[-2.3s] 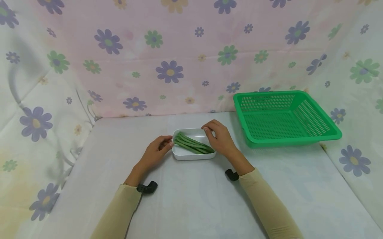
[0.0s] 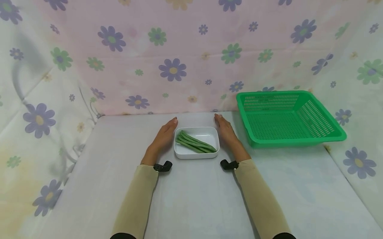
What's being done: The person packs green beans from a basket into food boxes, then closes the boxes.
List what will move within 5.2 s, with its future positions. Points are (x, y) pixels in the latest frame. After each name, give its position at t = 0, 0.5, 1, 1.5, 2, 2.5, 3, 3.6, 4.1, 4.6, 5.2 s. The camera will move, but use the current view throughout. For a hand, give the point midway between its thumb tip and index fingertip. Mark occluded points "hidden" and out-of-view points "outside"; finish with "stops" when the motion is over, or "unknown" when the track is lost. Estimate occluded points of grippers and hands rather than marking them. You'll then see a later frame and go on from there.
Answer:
translucent plastic lid: (195, 121) (196, 120) (195, 115) (195, 113) (196, 111) (197, 111) (195, 115) (195, 124) (197, 133) (195, 134) (195, 138)
left hand: (172, 119) (172, 118) (169, 116) (167, 113) (170, 113) (170, 113) (168, 116) (166, 124) (169, 130) (168, 131) (169, 135)
right hand: (214, 114) (215, 114) (214, 112) (214, 112) (215, 113) (216, 110) (216, 115) (215, 122) (217, 125) (215, 129) (213, 132)

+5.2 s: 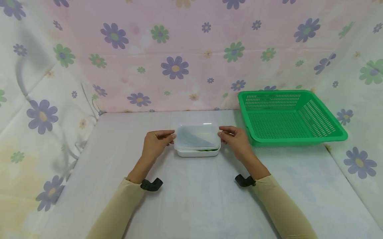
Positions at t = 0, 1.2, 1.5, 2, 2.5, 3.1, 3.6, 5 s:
left hand: (171, 133) (172, 136) (172, 137) (172, 137) (172, 136) (184, 129) (190, 131) (190, 132)
right hand: (215, 131) (215, 133) (214, 133) (215, 134) (215, 133) (207, 129) (199, 131) (198, 133)

